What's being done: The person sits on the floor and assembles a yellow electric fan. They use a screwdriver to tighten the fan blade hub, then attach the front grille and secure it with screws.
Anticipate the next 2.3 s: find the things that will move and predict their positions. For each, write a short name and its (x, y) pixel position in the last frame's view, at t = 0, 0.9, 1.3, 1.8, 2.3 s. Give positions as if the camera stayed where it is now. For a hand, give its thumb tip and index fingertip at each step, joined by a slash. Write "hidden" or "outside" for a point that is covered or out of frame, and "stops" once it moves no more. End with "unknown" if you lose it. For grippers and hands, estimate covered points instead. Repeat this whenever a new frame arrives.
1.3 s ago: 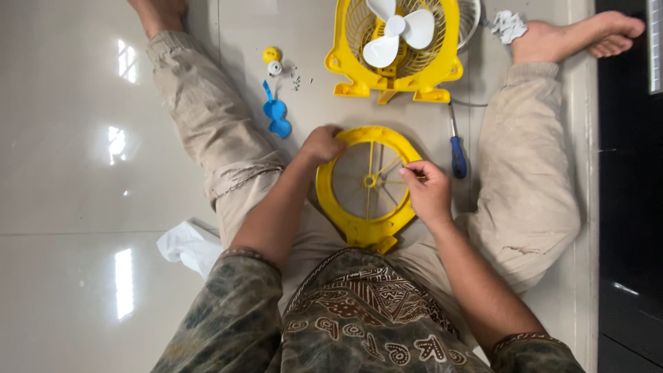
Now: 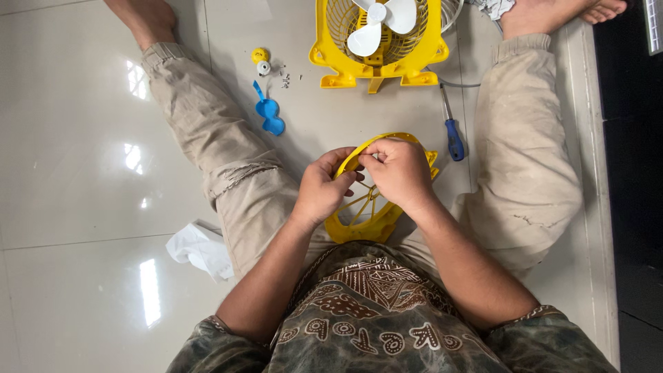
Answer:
yellow front fan grille with blue trim: (377, 189) (380, 166) (384, 183) (386, 176) (377, 179)
left hand: (352, 173)/(357, 151) (373, 200)/(366, 154) (393, 192)/(394, 155) (254, 91)/(239, 80) (280, 119)/(256, 116)
right hand: (362, 158)/(365, 156) (388, 164)/(384, 154) (423, 170)/(413, 160) (442, 150)/(427, 150) (430, 151)/(418, 151)

